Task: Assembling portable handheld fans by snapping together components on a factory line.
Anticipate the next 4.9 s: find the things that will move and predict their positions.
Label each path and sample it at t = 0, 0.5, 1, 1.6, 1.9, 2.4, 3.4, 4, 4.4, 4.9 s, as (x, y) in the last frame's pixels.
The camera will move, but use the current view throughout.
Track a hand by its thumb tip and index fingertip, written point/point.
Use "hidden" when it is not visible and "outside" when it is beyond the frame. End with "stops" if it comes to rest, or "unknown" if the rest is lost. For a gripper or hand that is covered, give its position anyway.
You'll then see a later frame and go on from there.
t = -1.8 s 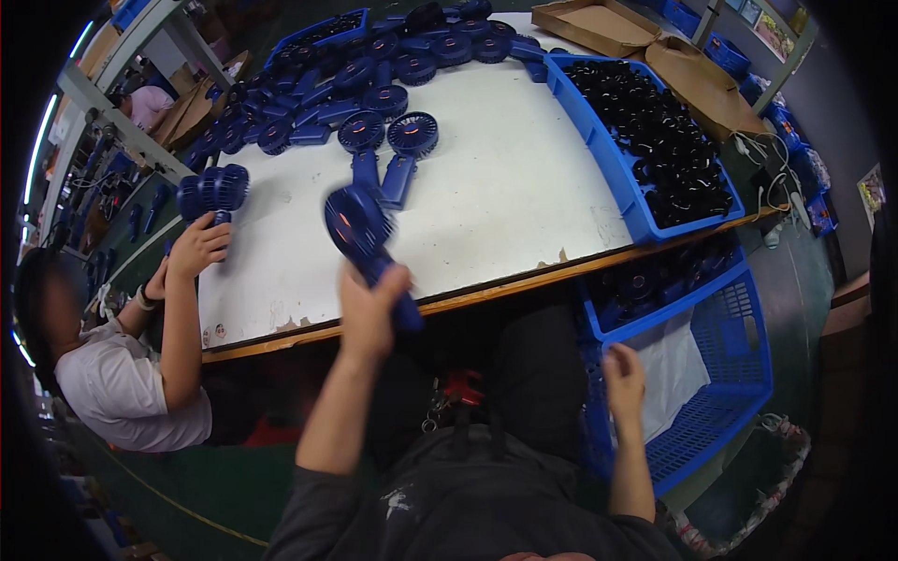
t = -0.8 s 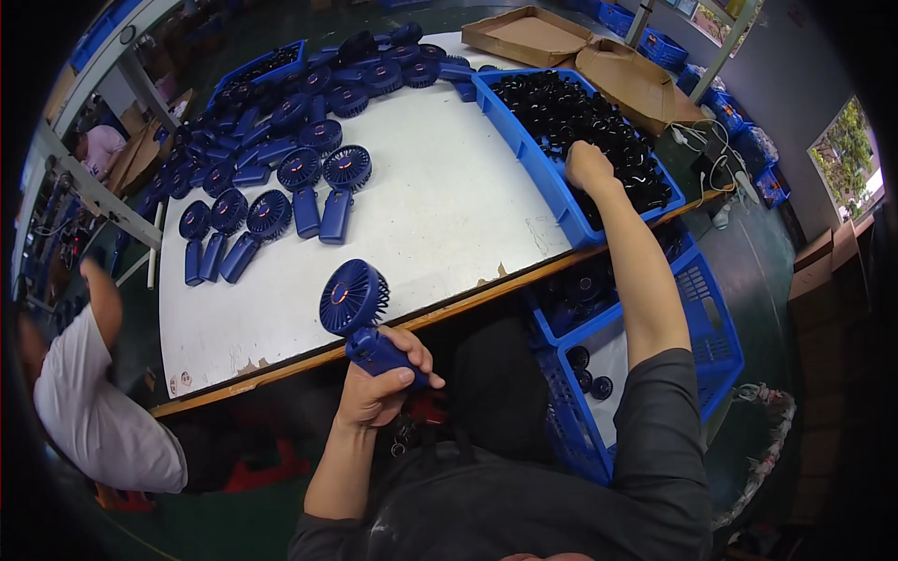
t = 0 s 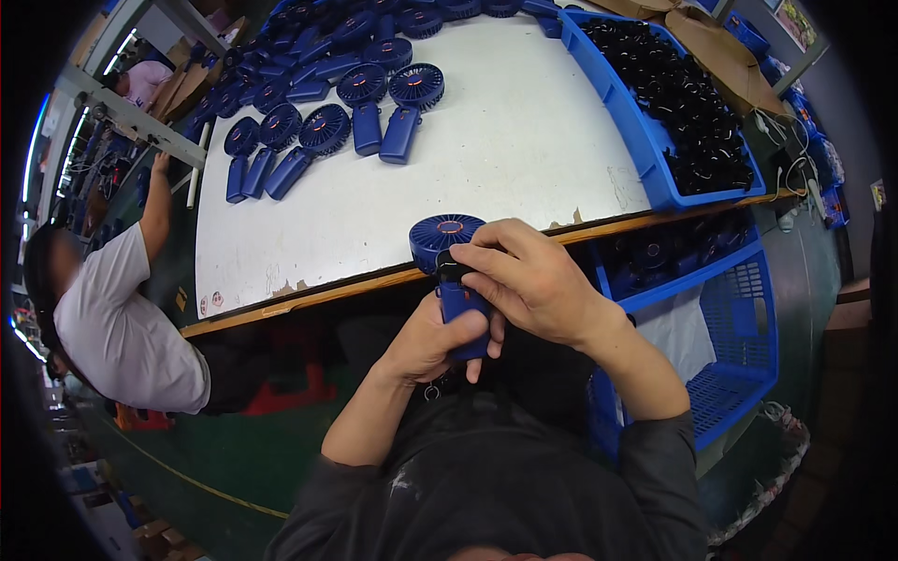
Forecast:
blue handheld fan: (455, 280) (568, 270) (643, 372) hidden hidden hidden hidden hidden hidden hidden
blue handheld fan: (310, 147) (310, 147) (314, 147) (475, 277) (462, 253) (428, 246) (442, 224) (438, 200) (409, 229) (438, 251)
black plastic clip: hidden hidden hidden hidden hidden hidden (663, 116) (552, 211) (479, 255) hidden
left hand: (479, 311)/(496, 299) (548, 308)/(525, 217) (319, 168)/(290, 142) (445, 246)/(507, 255) (466, 296)/(497, 246) (473, 301)/(472, 257) (491, 273)/(490, 249) (516, 244)/(513, 210) (475, 258)/(471, 234) (444, 252)/(494, 251)
right hand: (475, 283)/(461, 253) (525, 331)/(541, 286) (639, 380)/(645, 384) (461, 340)/(479, 306) (648, 133)/(649, 133) (669, 134)/(665, 129) (665, 110)/(656, 99) (564, 205)/(538, 175) (499, 273)/(493, 246) (472, 306)/(459, 251)

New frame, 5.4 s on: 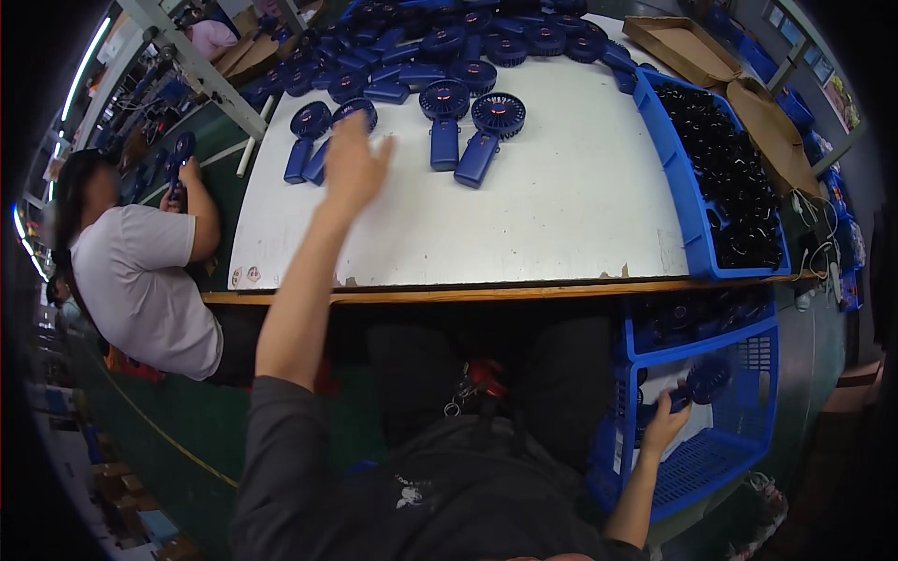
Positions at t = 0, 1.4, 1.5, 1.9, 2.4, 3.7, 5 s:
blue handheld fan: (345, 126) (480, 271) (478, 267) (453, 269) (487, 290) hidden hidden
blue handheld fan: (306, 137) (306, 137) (306, 137) (306, 137) (306, 137) (515, 313) (476, 263)
left hand: (400, 145)/(367, 114) (515, 342)/(521, 313) (521, 325)/(519, 305) (504, 312)/(501, 290) (480, 288)/(525, 300) (503, 277)/(525, 274) (520, 297)/(520, 275)
right hand: (661, 397)/(676, 385) (735, 215)/(735, 209) (726, 199)/(727, 193) (518, 324)/(517, 316) (500, 325)/(494, 281) (518, 377)/(535, 346) (542, 308)/(543, 273)

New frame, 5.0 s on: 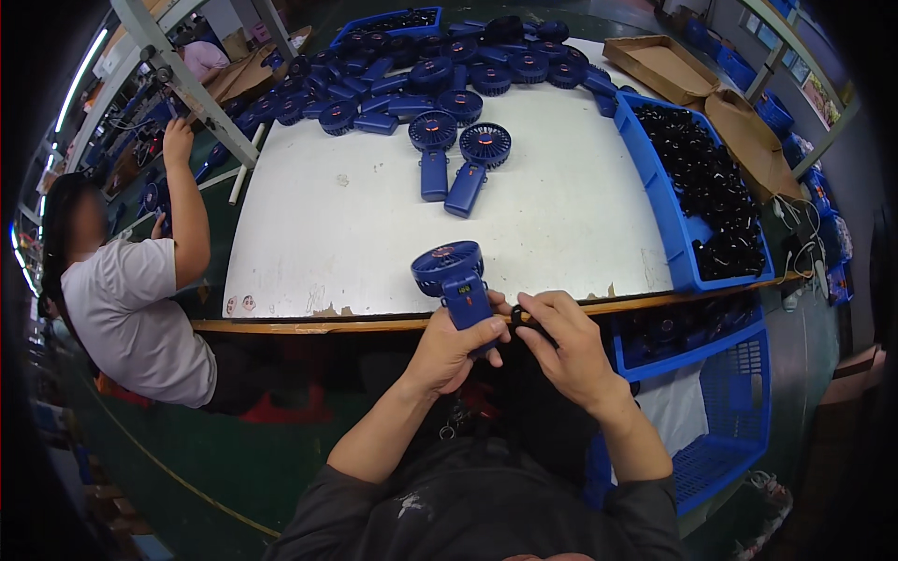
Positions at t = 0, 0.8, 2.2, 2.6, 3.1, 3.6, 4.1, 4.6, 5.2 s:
blue handheld fan: (459, 290) (478, 303) hidden hidden hidden hidden hidden hidden hidden
blue handheld fan: (434, 151) (434, 151) (503, 285) (468, 285) (454, 279) (478, 314) (638, 345) (638, 423) hidden
blue handheld fan: (477, 164) (477, 164) (477, 164) (477, 164) (477, 164) (477, 164) (477, 164) (479, 181) (540, 290)
black plastic clip: hidden hidden hidden hidden (528, 303) (484, 303) hidden hidden hidden
left hand: (503, 323)/(502, 301) (480, 301)/(515, 299) (499, 273)/(539, 276) (492, 330)/(520, 285) (513, 310)/(508, 288) (496, 330)/(522, 334) (573, 275)/(536, 186) (492, 219)/(472, 185) (531, 300)/(565, 295)
right hand: (525, 331)/(524, 298) (491, 351)/(493, 293) (518, 347)/(530, 309) (694, 210)/(687, 201) (544, 309)/(540, 286) (506, 323)/(500, 294) (595, 372)/(611, 337) (639, 433)/(646, 432) (552, 347)/(549, 325)

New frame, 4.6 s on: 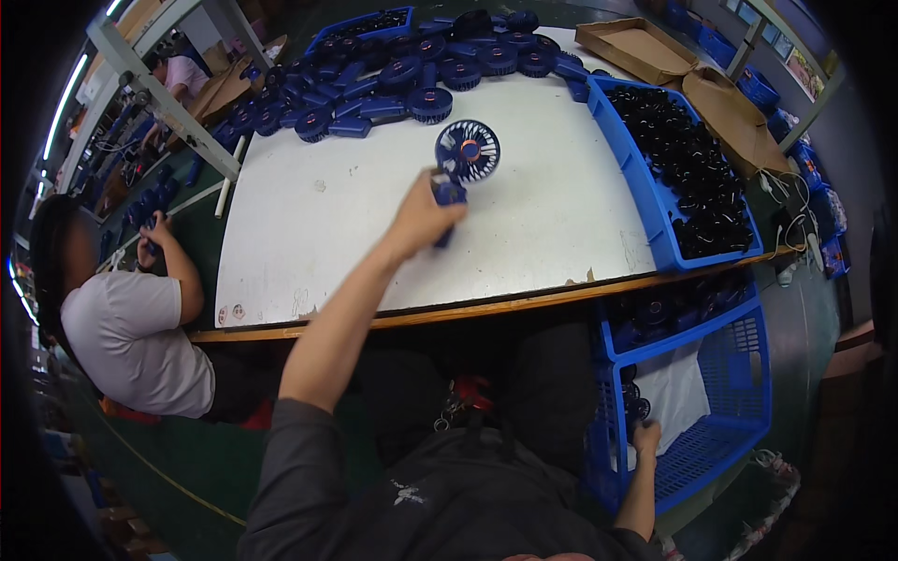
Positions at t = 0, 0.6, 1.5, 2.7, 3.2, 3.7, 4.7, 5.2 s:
blue handheld fan: (457, 174) (521, 278) (469, 270) (521, 288) (650, 413) hidden hidden hidden
blue handheld fan: hidden hidden hidden (342, 170) (345, 162) (478, 294) (473, 268) (481, 295)
black plastic clip: hidden hidden hidden hidden hidden hidden (678, 175) (483, 296)
left hand: (472, 211)/(451, 178) (507, 288)/(545, 282) (496, 309)/(496, 288) (544, 330)/(542, 294) (354, 177)/(329, 153) (472, 296)/(466, 267) (506, 314)/(507, 291) (482, 302)/(522, 314)
right hand: (640, 420)/(648, 418) (533, 334)/(531, 313) (675, 179)/(674, 171) (512, 348)/(536, 297) (641, 426)/(647, 424) (551, 375)/(564, 342) (668, 188)/(674, 184) (504, 314)/(496, 285)

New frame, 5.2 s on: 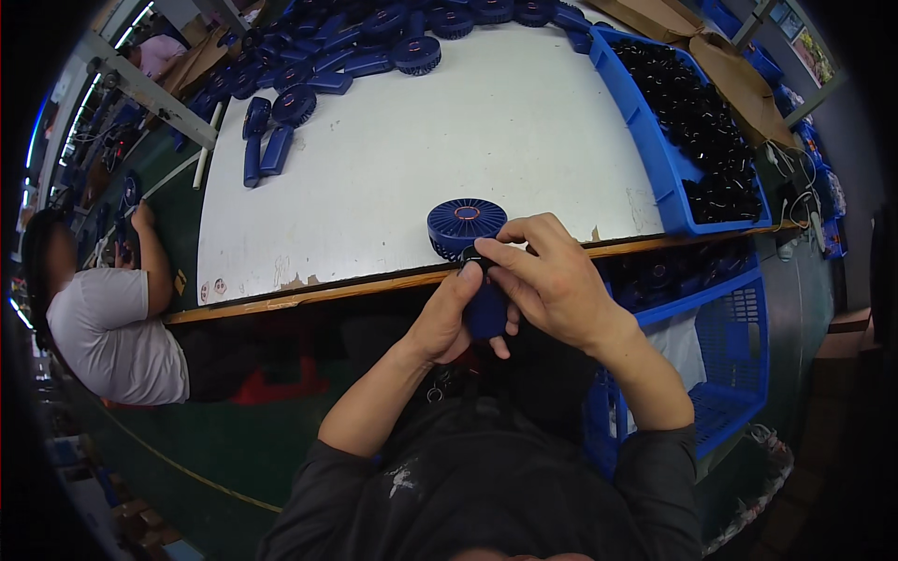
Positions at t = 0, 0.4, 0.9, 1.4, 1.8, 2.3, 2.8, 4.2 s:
blue handheld fan: (474, 259) (541, 263) (628, 319) (643, 377) hidden hidden hidden hidden
blue handheld fan: (286, 123) (286, 123) (286, 123) (283, 118) (378, 200) (519, 266) (444, 257) (472, 265)
left hand: (474, 265)/(519, 277) (540, 302)/(523, 239) (528, 313)/(530, 281) (298, 132)/(273, 123) (401, 210)/(398, 194) (491, 284)/(553, 262) (473, 317)/(487, 270) (458, 260)/(501, 256)
right hand: (499, 278)/(489, 246) (501, 315)/(520, 259) (621, 346)/(589, 299) (636, 390)/(638, 392) (634, 349)/(637, 340) (506, 327)/(524, 300) (663, 143)/(659, 140) (485, 321)/(479, 257)

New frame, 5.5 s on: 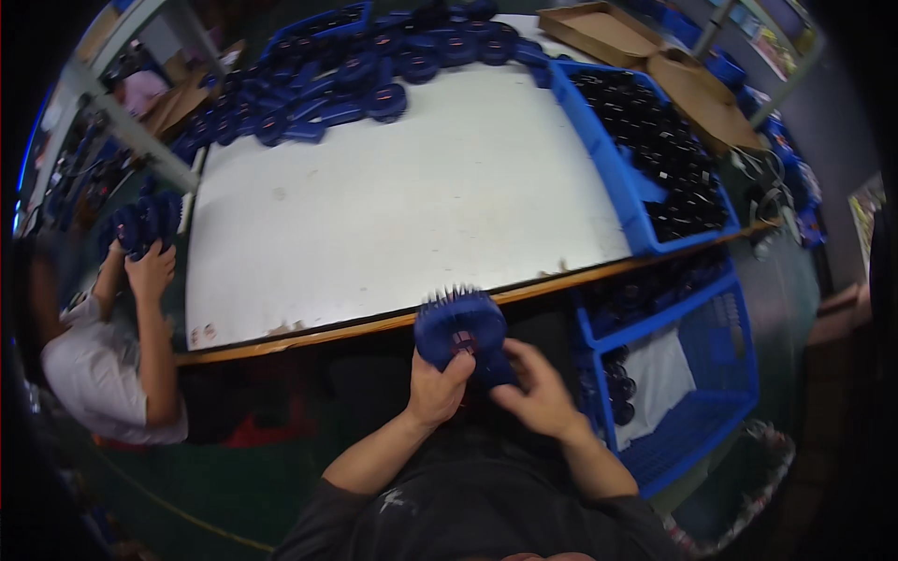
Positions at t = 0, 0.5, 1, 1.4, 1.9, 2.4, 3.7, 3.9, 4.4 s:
blue handheld fan: (466, 339) (472, 296) (402, 288) (427, 274) (423, 286) (447, 302) hidden hidden hidden
blue handheld fan: hidden (325, 196) (325, 196) (325, 196) (325, 196) (325, 196) (472, 348) (451, 329) (367, 283)
left hand: (467, 350)/(459, 301) (483, 336)/(516, 298) (456, 339)/(452, 316) (482, 311)/(479, 294) (476, 316)/(474, 293) (437, 295)/(481, 292) (448, 335)/(454, 295) (430, 296)/(481, 304) (413, 319)/(414, 290)
right hand: (502, 383)/(507, 345) (525, 296)/(526, 284) (627, 163)/(622, 154) (646, 155)/(642, 146) (496, 329)/(484, 302) (466, 342)/(453, 294) (488, 395)/(496, 357) (441, 386)/(452, 352) (510, 213)/(509, 205)

